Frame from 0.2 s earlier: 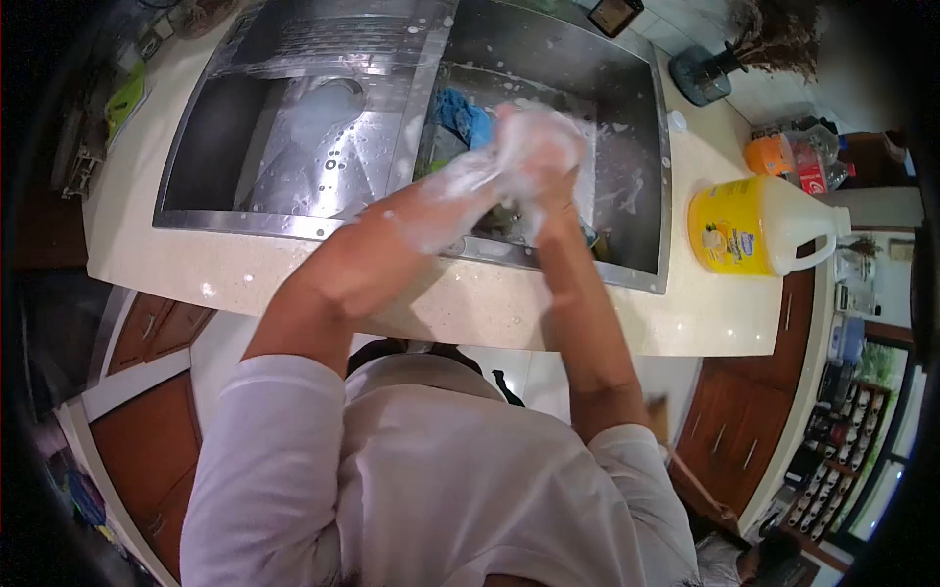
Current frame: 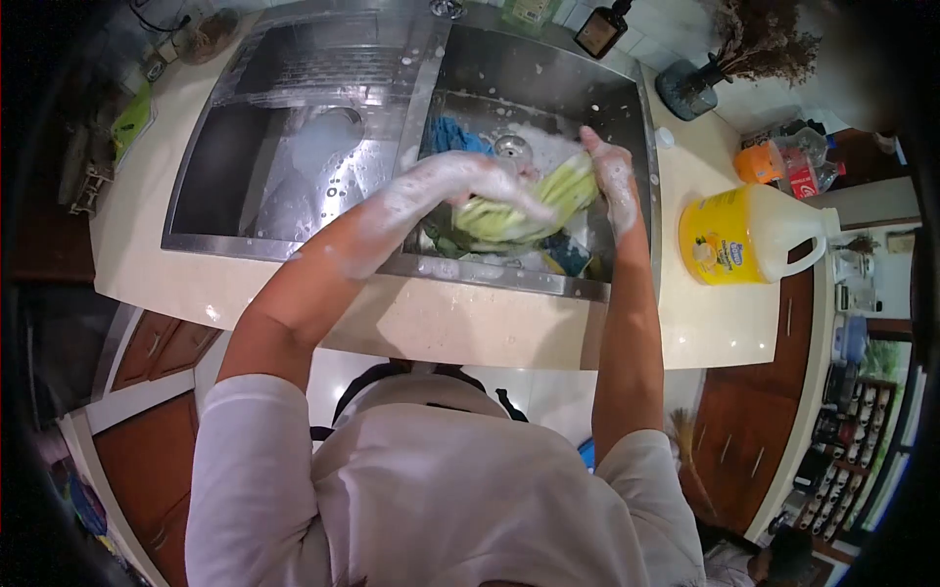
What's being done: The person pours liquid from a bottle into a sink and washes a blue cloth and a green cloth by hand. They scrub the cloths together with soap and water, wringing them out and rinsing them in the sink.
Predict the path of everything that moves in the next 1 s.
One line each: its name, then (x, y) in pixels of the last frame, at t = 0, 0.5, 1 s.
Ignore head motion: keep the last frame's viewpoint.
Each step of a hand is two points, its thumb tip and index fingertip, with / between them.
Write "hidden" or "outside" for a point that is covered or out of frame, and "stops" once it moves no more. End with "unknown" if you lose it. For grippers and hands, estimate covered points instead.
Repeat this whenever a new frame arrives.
light green cloth: (529, 210) (523, 99) (542, 179)
left hand: (557, 193)/(543, 187) outside (554, 131)/(571, 136)
right hand: (591, 131)/(590, 147) (588, 133)/(570, 126) (518, 137)/(523, 145)

